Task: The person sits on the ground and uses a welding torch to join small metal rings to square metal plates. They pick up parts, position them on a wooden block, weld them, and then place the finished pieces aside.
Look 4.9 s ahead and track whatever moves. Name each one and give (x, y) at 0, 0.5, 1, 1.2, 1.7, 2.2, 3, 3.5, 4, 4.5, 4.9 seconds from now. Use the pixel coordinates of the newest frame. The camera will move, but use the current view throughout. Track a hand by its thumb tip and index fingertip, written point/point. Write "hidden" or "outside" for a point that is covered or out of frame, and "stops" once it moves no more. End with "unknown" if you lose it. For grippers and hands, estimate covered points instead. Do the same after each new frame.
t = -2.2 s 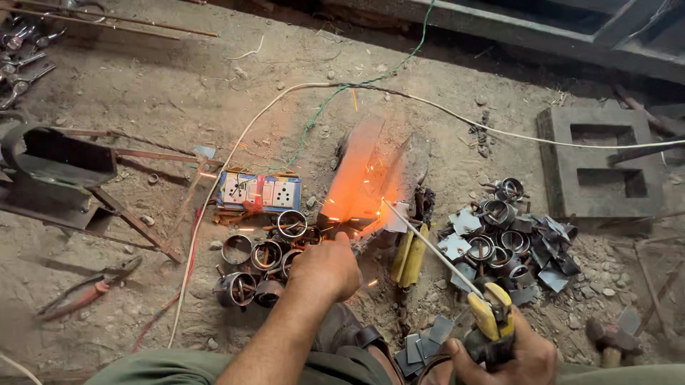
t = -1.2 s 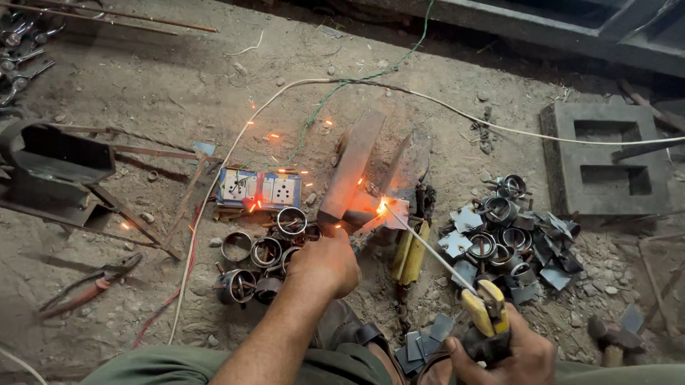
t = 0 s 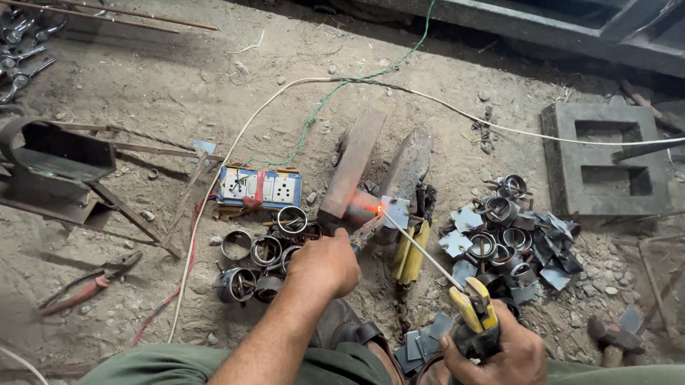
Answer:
yellow and black welding electrode holder: (478, 320) (500, 326) (494, 322) (507, 331) (501, 341) (494, 339) (491, 341) (504, 342) (495, 343) (490, 341) (559, 333)
right hand: (444, 336)/(466, 297) (459, 339)/(489, 296) (457, 340)/(482, 294) (469, 348)/(498, 298) (469, 358)/(488, 311) (465, 360)/(484, 316) (459, 357)/(478, 313) (469, 354)/(488, 312) (461, 357)/(481, 315) (456, 358)/(473, 311) (508, 339)/(534, 324)

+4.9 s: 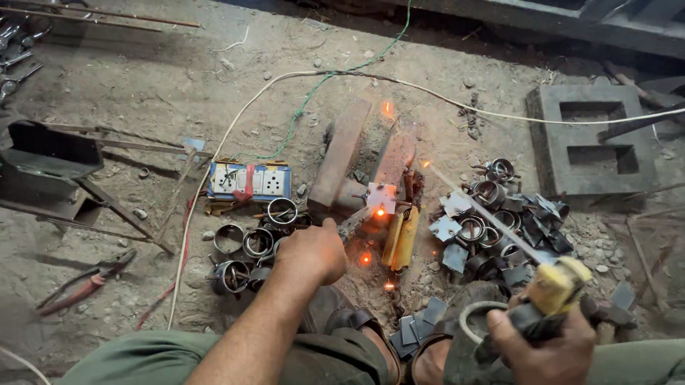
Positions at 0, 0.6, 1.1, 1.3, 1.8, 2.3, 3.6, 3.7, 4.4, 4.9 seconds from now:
yellow and black welding electrode holder: (544, 303) (551, 180) (497, 166) (487, 158) (464, 148) stops
black-handled pliers: (348, 227) (340, 210) (357, 183) (360, 171) (375, 160) (489, 270) (435, 251) (435, 248) (482, 228) (523, 232)
metal ring with square plate welded on: (381, 198) (381, 198) (381, 198) (381, 198) (381, 198) (381, 198) (381, 198) (381, 198) (445, 169) (538, 201)
left hand: (330, 252)/(323, 234) (318, 241)/(313, 234) (312, 237)/(306, 229) (313, 232)/(306, 225) (328, 208)/(328, 196) (448, 267)/(443, 235) (321, 233)/(311, 189) (322, 234)/(311, 187) (313, 225)/(301, 194) (305, 221)/(300, 185)
right hand: (498, 314)/(522, 298) (550, 160)/(547, 163) (494, 153)/(490, 160) (482, 145)/(481, 152) (481, 120)/(486, 106) (445, 236)/(438, 245) (410, 256)/(406, 254) (409, 255)/(405, 254) (431, 229)/(429, 223) (492, 217)/(487, 216)

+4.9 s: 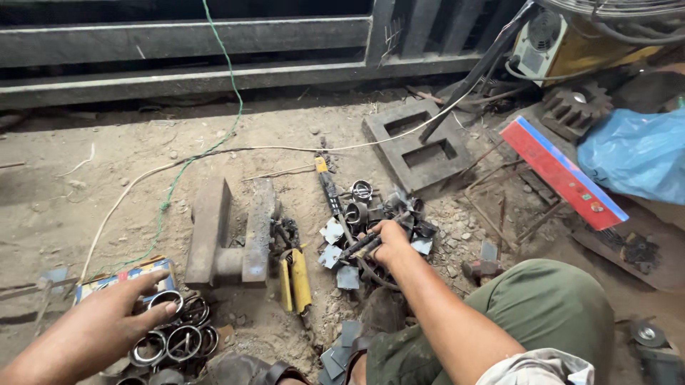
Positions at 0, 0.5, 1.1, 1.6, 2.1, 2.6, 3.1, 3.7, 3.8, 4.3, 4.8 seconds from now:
black-handled pliers: (377, 235) (356, 231) (352, 186) (367, 185) (315, 270) (281, 365) (282, 354) stops
metal ring with square plate welded on: (399, 202) (380, 177) stops
metal ring with cross pin: hidden hidden hidden hidden hidden hidden hidden (246, 271) (252, 265) stops
left hand: (174, 308)/(166, 276) outside outside outside (127, 299)/(129, 275) (196, 311)/(193, 303) (203, 323)/(203, 323) (232, 276)/(227, 272) (241, 270)/(234, 267) (231, 264)/(230, 254) (247, 279)/(235, 256)
right hand: (375, 228)/(372, 228) (349, 223)/(345, 224) (349, 177)/(344, 173) (367, 179)/(357, 167) (330, 283)/(313, 262) (304, 363)/(284, 356) (300, 347)/(286, 335) (266, 291)/(266, 265) (270, 286)/(270, 259) (278, 288)/(277, 258) (282, 272)/(282, 254)

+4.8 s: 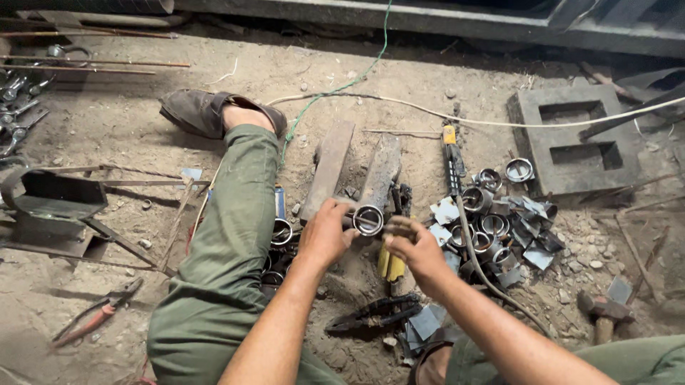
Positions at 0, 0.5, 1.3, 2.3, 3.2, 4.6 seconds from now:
metal ring with cross pin: (368, 220) (368, 220) (400, 214) (382, 206) (376, 207) (369, 219)
left hand: (356, 235)/(350, 208) (348, 223)/(347, 212) (375, 226)/(377, 212) (355, 207)/(357, 204) (359, 204)/(364, 192) (346, 219)/(341, 216)
right hand: (390, 240)/(391, 220) (395, 235)/(394, 215) (419, 205)/(410, 198) (424, 208)/(417, 202) (399, 234)/(419, 209) (396, 237)/(398, 220)

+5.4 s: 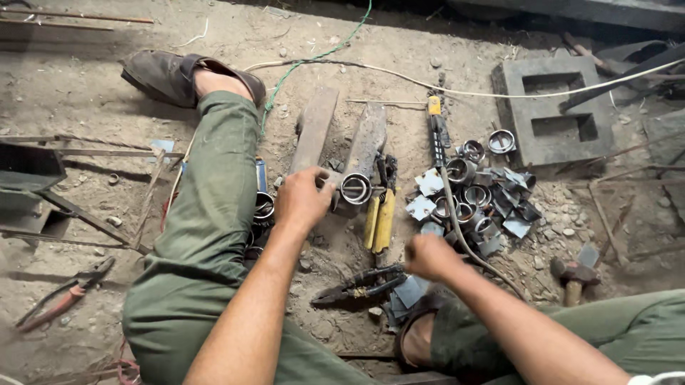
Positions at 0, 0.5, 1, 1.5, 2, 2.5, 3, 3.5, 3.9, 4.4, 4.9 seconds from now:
square metal plate: hidden hidden (381, 202) (355, 180) stops
left hand: (332, 185)/(326, 176) (331, 181)/(325, 173) (333, 189)/(327, 174) (344, 205)/(337, 162) (344, 201)/(341, 163) stops
right hand: (402, 267)/(412, 260) (401, 306)/(417, 280) (380, 227)/(385, 195) (363, 202)/(362, 150) (367, 197)/(371, 148) (364, 200)/(374, 152) stops

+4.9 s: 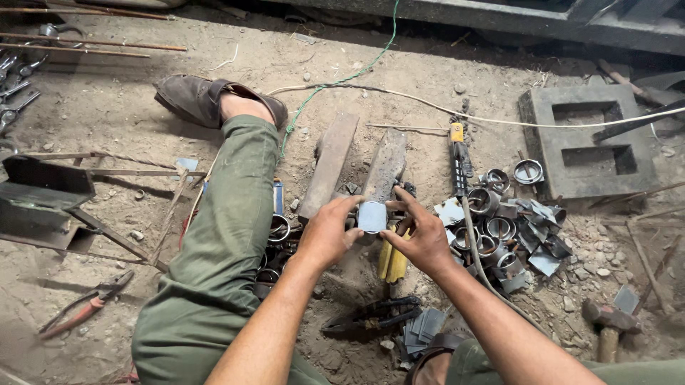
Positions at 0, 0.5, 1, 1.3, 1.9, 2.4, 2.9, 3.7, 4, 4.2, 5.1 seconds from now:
left hand: (361, 235)/(364, 198) (363, 237)/(361, 193) (362, 237)/(362, 198) (365, 224)/(367, 182) (357, 209)/(355, 183) (364, 238)/(363, 198) stops
right hand: (382, 234)/(397, 186) (384, 237)/(400, 186) (386, 238)/(398, 183) (389, 230)/(407, 178) (379, 236)/(383, 200) (380, 236)/(387, 202) stops

